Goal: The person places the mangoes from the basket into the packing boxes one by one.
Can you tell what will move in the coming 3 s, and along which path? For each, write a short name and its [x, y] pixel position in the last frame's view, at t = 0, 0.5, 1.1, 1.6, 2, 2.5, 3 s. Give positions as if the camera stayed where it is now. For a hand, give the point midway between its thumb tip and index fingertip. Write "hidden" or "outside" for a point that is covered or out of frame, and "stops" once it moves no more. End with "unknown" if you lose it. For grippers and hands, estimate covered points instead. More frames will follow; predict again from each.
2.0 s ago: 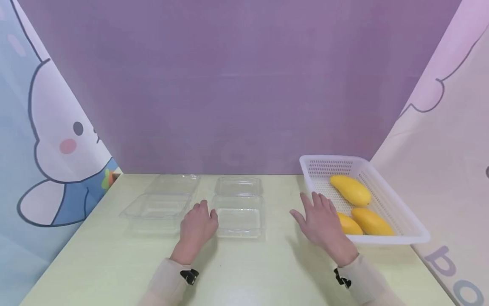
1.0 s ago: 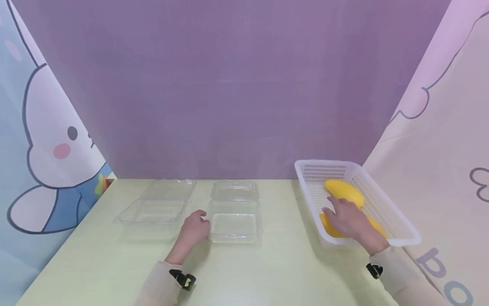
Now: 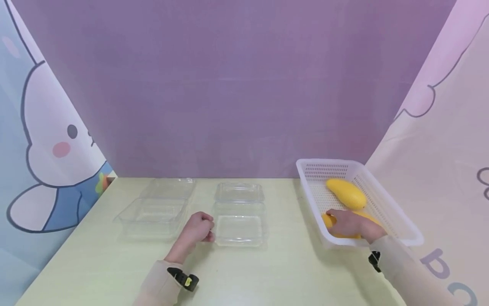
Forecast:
yellow mango: [338, 226] [338, 225] [337, 214] [337, 207] [335, 203] [332, 197] [321, 197]
right hand: [324, 225] [325, 222] [325, 206] [329, 196] [327, 193] [324, 186] [314, 185]

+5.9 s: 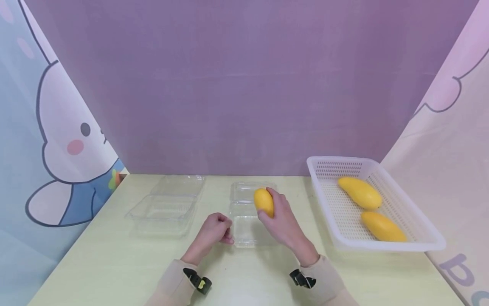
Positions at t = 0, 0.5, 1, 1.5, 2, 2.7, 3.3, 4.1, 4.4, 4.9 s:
yellow mango: [265, 205] [257, 212] [253, 218] [251, 226] [249, 227] [248, 225] [251, 227] stops
right hand: [262, 200] [252, 208] [248, 216] [248, 224] [248, 224] [245, 225] [262, 226] [301, 202] [324, 194] [344, 190]

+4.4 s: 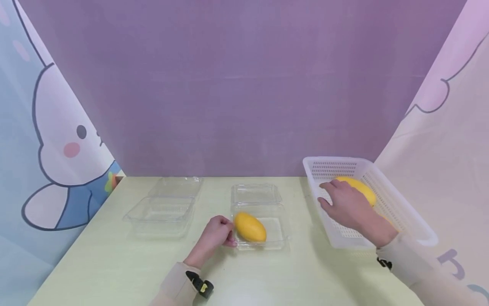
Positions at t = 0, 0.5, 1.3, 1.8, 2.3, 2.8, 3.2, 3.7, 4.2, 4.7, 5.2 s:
yellow mango: [378, 225] [378, 225] [378, 225] [379, 224] [377, 224] [373, 219] [370, 212] [364, 205] [358, 203] [351, 203] [336, 203]
right hand: [320, 194] [339, 189] [363, 202] [360, 215] [359, 220] [357, 210] [354, 202] [349, 195] [346, 190] [340, 189] [327, 188]

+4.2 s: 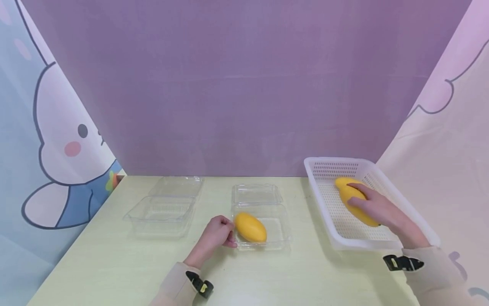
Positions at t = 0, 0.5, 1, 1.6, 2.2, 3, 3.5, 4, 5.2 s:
yellow mango: [359, 206] [351, 206] [336, 206] [312, 206] [295, 203] [281, 207] [273, 212] [270, 217] [270, 222]
right hand: [347, 192] [341, 191] [327, 190] [304, 193] [288, 189] [274, 195] [265, 203] [261, 209] [262, 215]

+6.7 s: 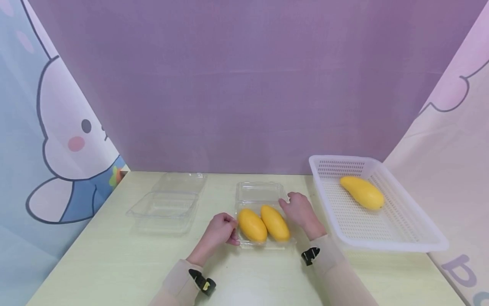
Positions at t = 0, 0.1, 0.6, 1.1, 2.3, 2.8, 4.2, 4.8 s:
right hand: [283, 198] [283, 198] [283, 198] [285, 192] [288, 176] [291, 174] [295, 203] [292, 216]

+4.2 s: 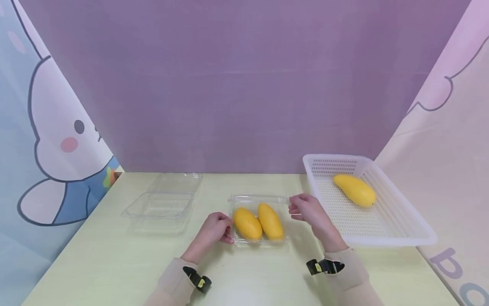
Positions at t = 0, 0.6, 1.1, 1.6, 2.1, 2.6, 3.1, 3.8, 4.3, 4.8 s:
right hand: [289, 201] [287, 214] [285, 218] [284, 219] [286, 223] [286, 235] [286, 241] stops

